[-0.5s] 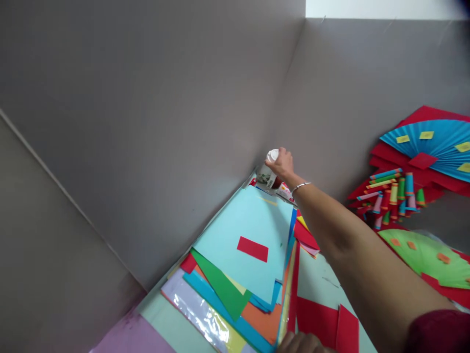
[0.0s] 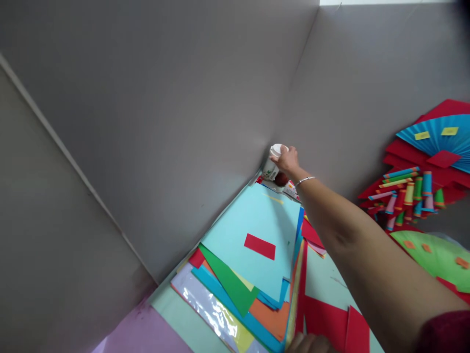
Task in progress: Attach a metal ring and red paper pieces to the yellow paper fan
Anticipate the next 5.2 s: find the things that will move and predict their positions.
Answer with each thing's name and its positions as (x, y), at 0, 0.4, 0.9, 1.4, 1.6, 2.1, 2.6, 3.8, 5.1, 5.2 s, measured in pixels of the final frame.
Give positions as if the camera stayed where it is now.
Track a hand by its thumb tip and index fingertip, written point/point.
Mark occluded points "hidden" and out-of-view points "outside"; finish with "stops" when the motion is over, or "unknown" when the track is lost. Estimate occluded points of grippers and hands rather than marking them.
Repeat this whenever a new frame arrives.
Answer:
white insulated tumbler: (272, 166) (278, 158) stops
white tumbler lid: (278, 151) (283, 143) stops
right hand: (272, 156)/(281, 150) (282, 157)/(286, 149) (345, 219)/(339, 209) outside outside outside outside outside outside outside

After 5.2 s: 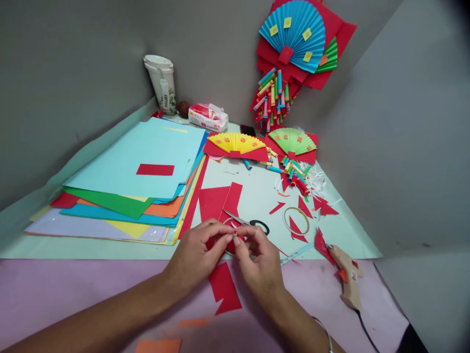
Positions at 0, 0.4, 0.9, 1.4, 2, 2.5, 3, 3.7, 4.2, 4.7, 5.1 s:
small pleated red paper tassel: (234, 236) (234, 237) (239, 235) (232, 239) (226, 239) (222, 242) (226, 245) (230, 243) stops
left hand: (230, 236)/(237, 237) (232, 237)/(237, 239) (210, 207)/(210, 215) (233, 234)/(231, 241) (229, 228)/(224, 243) (227, 230)/(219, 246) (226, 237)/(224, 245) (230, 237)/(229, 240) (230, 235)/(228, 241) stops
right hand: (237, 240)/(234, 237) (238, 241)/(235, 239) (243, 234)/(241, 234) (240, 240)/(234, 235) (236, 244)/(227, 237) (231, 248)/(222, 242) (234, 244)/(226, 241) (233, 240)/(232, 237) stops

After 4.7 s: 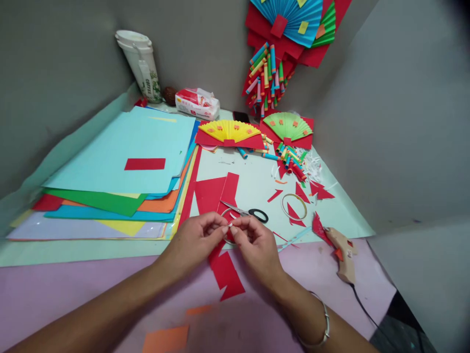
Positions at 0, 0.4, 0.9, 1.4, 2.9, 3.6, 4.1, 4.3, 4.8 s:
left hand: (230, 227)/(228, 234) (229, 227)/(228, 235) (228, 228)/(226, 235) (228, 229)/(225, 236) (227, 230)/(224, 237) (228, 230)/(226, 237) (226, 231)/(223, 239) stops

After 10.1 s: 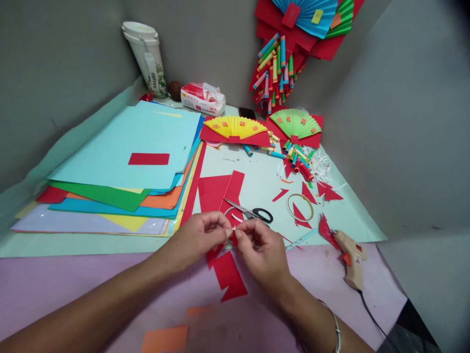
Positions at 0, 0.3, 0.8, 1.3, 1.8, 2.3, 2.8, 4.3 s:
left hand: (235, 232)/(229, 236) (235, 230)/(230, 236) (233, 230)/(227, 238) (236, 228)/(230, 235) (233, 229)/(228, 237) (235, 230)/(231, 240) (234, 231)/(230, 239) (231, 222)/(231, 233)

